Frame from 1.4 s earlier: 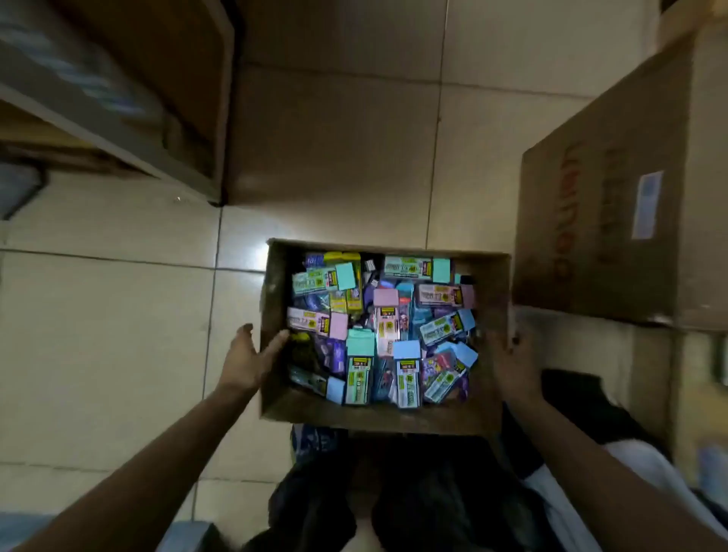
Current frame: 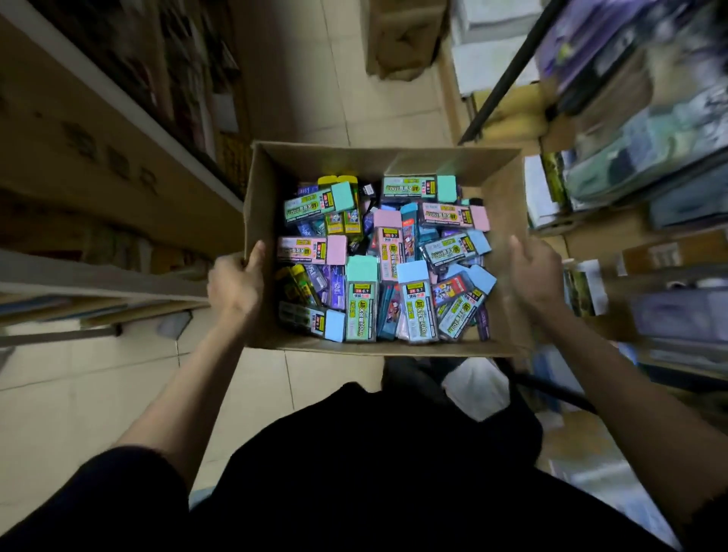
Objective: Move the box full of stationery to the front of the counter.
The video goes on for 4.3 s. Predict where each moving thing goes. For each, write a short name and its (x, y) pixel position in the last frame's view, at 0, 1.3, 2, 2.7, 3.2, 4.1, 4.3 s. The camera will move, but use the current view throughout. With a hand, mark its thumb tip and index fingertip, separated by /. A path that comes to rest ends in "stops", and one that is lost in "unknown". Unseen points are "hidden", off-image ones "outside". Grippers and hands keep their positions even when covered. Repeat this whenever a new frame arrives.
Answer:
open cardboard box of stationery: (384, 250) outside outside outside outside outside outside
left hand: (258, 239)/(257, 274) outside outside outside outside outside outside
right hand: (515, 236)/(512, 254) outside outside outside outside outside outside

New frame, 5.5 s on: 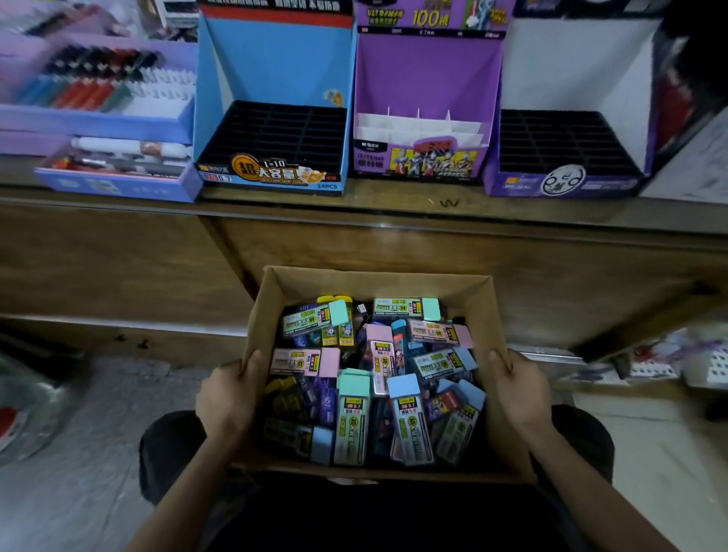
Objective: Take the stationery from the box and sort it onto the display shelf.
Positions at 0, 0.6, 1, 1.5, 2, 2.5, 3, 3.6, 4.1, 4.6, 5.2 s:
open cardboard box of stationery: (381, 376) (384, 310) stops
wide lead case with light blue cap: (409, 419) (409, 419) (401, 415) (391, 409) (386, 400) (368, 409) (403, 297) (550, 145) (538, 46) (530, 64) (512, 86)
wide lead case with pink cap: (305, 362) (305, 362) (318, 361) (320, 379) (321, 380) (330, 384) (359, 319) (418, 157) (415, 145) (419, 135) (438, 138)
wide lead case with mint green cap: (351, 419) (351, 419) (351, 419) (351, 419) (351, 419) (351, 419) (373, 298) (454, 134) (449, 121) (458, 106) (482, 108)
left hand: (255, 349)/(252, 383) (310, 357)/(308, 338) (324, 363)/(318, 337) (333, 393)/(331, 356) (331, 344)/(333, 349) (344, 381)/(348, 356) (386, 297)/(391, 285) (449, 137)/(452, 125) (443, 128)/(440, 122) (446, 119)/(444, 110) (471, 123)/(466, 115)
right hand: (493, 352)/(497, 376) (471, 345)/(469, 333) (392, 395)/(405, 386) (376, 390)/(379, 378) (377, 382)/(378, 365) (357, 386)/(363, 369) (399, 275)/(405, 258) (566, 106)/(548, 93) (552, 41)/(555, 10) (543, 53)/(542, 37) (534, 54)/(543, 78)

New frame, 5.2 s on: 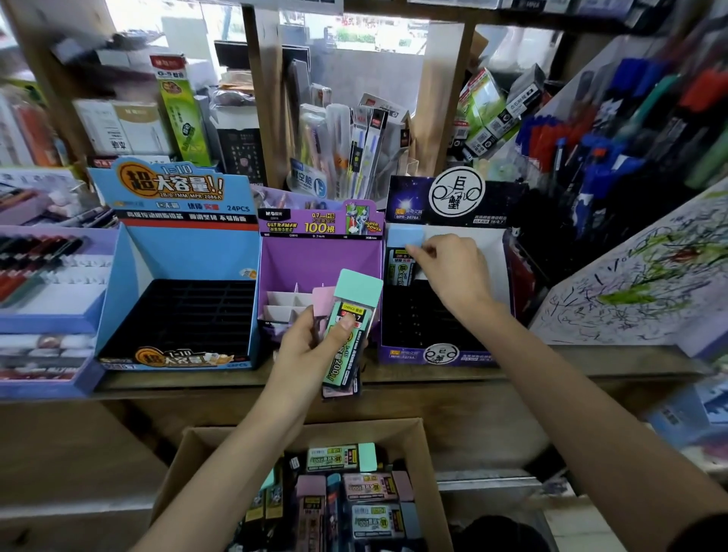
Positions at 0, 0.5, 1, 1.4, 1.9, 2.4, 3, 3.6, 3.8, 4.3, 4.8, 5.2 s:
wide lead case with pink cap: (326, 336) (367, 330) (347, 338) (350, 339) (362, 329) (410, 305) (479, 250) (475, 259) stops
wide lead case with mint green cap: (349, 328) (397, 308) (443, 250) (437, 252) stops
wide lead case with light blue cap: (384, 521) (384, 521) (384, 521) (384, 521) (384, 521) (384, 521) (384, 521) (384, 521) (384, 521) (384, 521) (384, 521) (360, 540)
left hand: (353, 321)/(355, 306) (391, 308)/(393, 296) (352, 310)/(365, 308) (355, 308)/(369, 307) (371, 297)/(383, 291) (423, 272)/(428, 270) (454, 350)/(455, 317) (449, 352)/(451, 321) (446, 355)/(446, 325) (422, 362)/(423, 339) (284, 545)/(286, 512) outside/(278, 533)
right hand: (411, 243)/(424, 255) (416, 282)/(410, 286) (457, 236)/(451, 229) (452, 234)/(443, 223) (453, 243)/(446, 240) (444, 252)/(440, 257) (501, 229)/(493, 218) (501, 232)/(495, 226) (495, 230)/(495, 228) (482, 273)/(475, 256) (383, 525)/(383, 504) outside/(343, 521)

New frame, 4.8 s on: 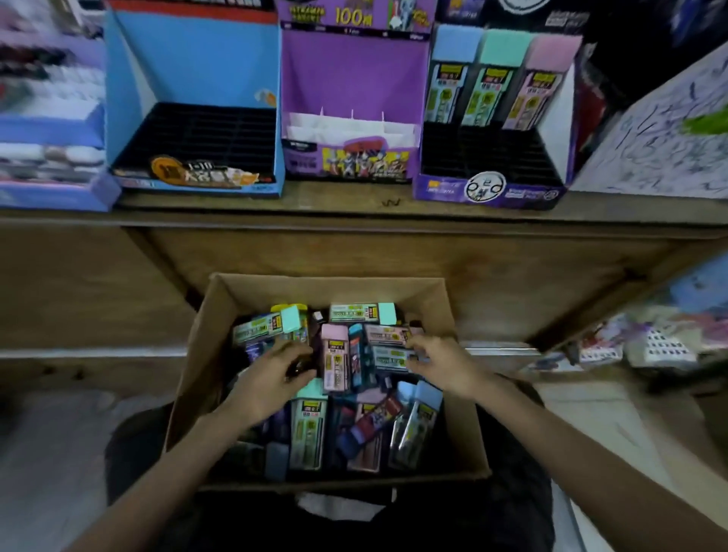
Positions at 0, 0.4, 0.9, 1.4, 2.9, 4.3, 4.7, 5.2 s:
wide lead case with mint green cap: (307, 425) (307, 425) (311, 425) (292, 394) (271, 388) hidden (319, 374) (317, 368)
wide lead case with light blue cap: (398, 360) (380, 373) (398, 356) (399, 364) (294, 384) (319, 344) (305, 328) (303, 288)
teal Ultraman lead case: hidden hidden hidden hidden (356, 347) (339, 333) (335, 319) (338, 282)
teal Ultraman lead case: hidden hidden hidden hidden hidden (348, 317) (344, 332) (338, 299)
slim purple and teal lead tube with black cap: hidden hidden hidden hidden hidden (332, 368) (326, 347) (319, 327)
left hand: (314, 369)/(314, 348) (314, 404)/(307, 365) (327, 402)/(296, 388) (300, 371)/(294, 360) (295, 358)/(290, 347) (352, 335)/(353, 328) (347, 319)/(351, 318) (340, 281)/(351, 283)
right hand: (403, 360)/(402, 346) (369, 395)/(365, 358) (373, 367)/(414, 367) (384, 390)/(393, 371) (355, 353)/(370, 345) (350, 356)/(350, 328) (343, 316)/(337, 318) (350, 286)/(337, 285)

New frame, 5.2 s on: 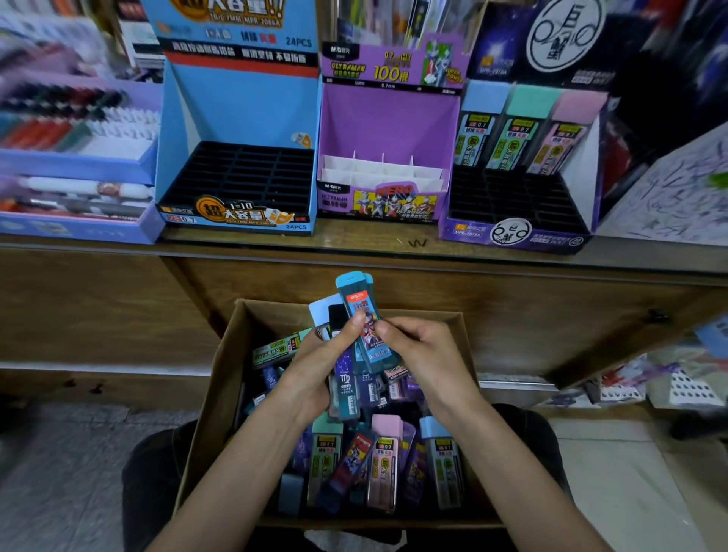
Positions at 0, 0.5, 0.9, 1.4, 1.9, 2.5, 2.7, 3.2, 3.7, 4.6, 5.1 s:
wide lead case with mint green cap: (342, 408) (342, 402) hidden hidden hidden hidden hidden hidden hidden hidden (255, 194)
wide lead case with light blue cap: (330, 324) (335, 295) (284, 241) (79, 201) (150, 189) (188, 188) (220, 189) (232, 187) (224, 187) (279, 185) (239, 194)
teal Ultraman lead case: (366, 322) (391, 300) (379, 209) (220, 76) (350, 94) (330, 101) stops
teal Ultraman lead case: (363, 336) (373, 313) (330, 242) (133, 195) (195, 184) (235, 181) (269, 184) (353, 118) (341, 111) (336, 121) (336, 121)
slim navy lead tube with black cap: (367, 387) (377, 365) (332, 312) (151, 262) (209, 248) (241, 251) (267, 254) (276, 213) (268, 209) (320, 216) (336, 77)
slim purple and teal lead tube with black cap: (344, 363) (352, 337) (303, 289) (118, 248) (181, 234) (215, 233) (244, 235) (256, 233) (246, 232) (295, 234) (236, 214)
left hand: (366, 319)/(375, 320) (385, 297)/(382, 286) (334, 243)/(336, 233) (140, 194)/(154, 188) (199, 180)/(211, 174) (243, 182)/(250, 176) (275, 185)/(285, 175) (276, 180)/(284, 185) (268, 180)/(272, 181) (325, 187)/(327, 176) (256, 161)/(262, 160)
right hand: (375, 323)/(362, 321) (397, 286)/(391, 294) (384, 204)/(393, 201) (220, 72)/(228, 53) (353, 96)/(358, 78) (336, 102)/(340, 106) (270, 163)/(272, 159) (367, 107)/(375, 99) (349, 112)/(353, 99) (326, 169)/(324, 172) (373, 40)/(381, 34)

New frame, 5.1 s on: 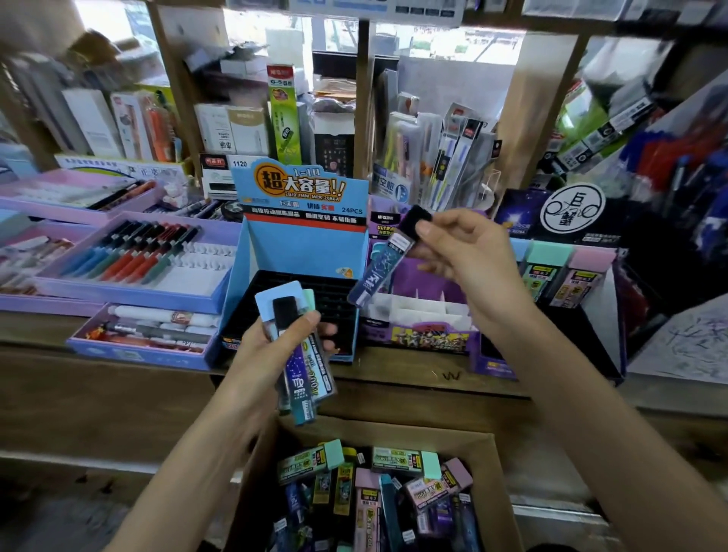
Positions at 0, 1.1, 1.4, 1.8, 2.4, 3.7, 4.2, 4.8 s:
wide lead case with mint green cap: (312, 341) (208, 354) (217, 363) (230, 377) (188, 374) (207, 370) (332, 348) (396, 349)
wide lead case with light blue cap: (298, 341) (199, 357) (208, 342) (224, 339) (194, 327) (232, 344) (371, 326) (530, 264)
slim navy lead tube with black cap: (388, 256) (262, 246) stops
slim purple and teal lead tube with black cap: (295, 361) (192, 378) (205, 357) (241, 332) (296, 236) (278, 248) stops
left hand: (317, 317)/(318, 308) (208, 331)/(218, 325) (207, 304)/(222, 302) (228, 310)/(253, 303) (195, 304)/(212, 294) (240, 324)/(253, 321) (364, 312)/(377, 308) (410, 309)/(420, 311)
right hand: (418, 226)/(424, 224) (264, 232)/(275, 245) (219, 310)/(238, 308) (231, 337)/(247, 325) (286, 245)/(300, 238) (243, 285)/(244, 295) (386, 289)/(388, 288) (547, 247)/(552, 242)

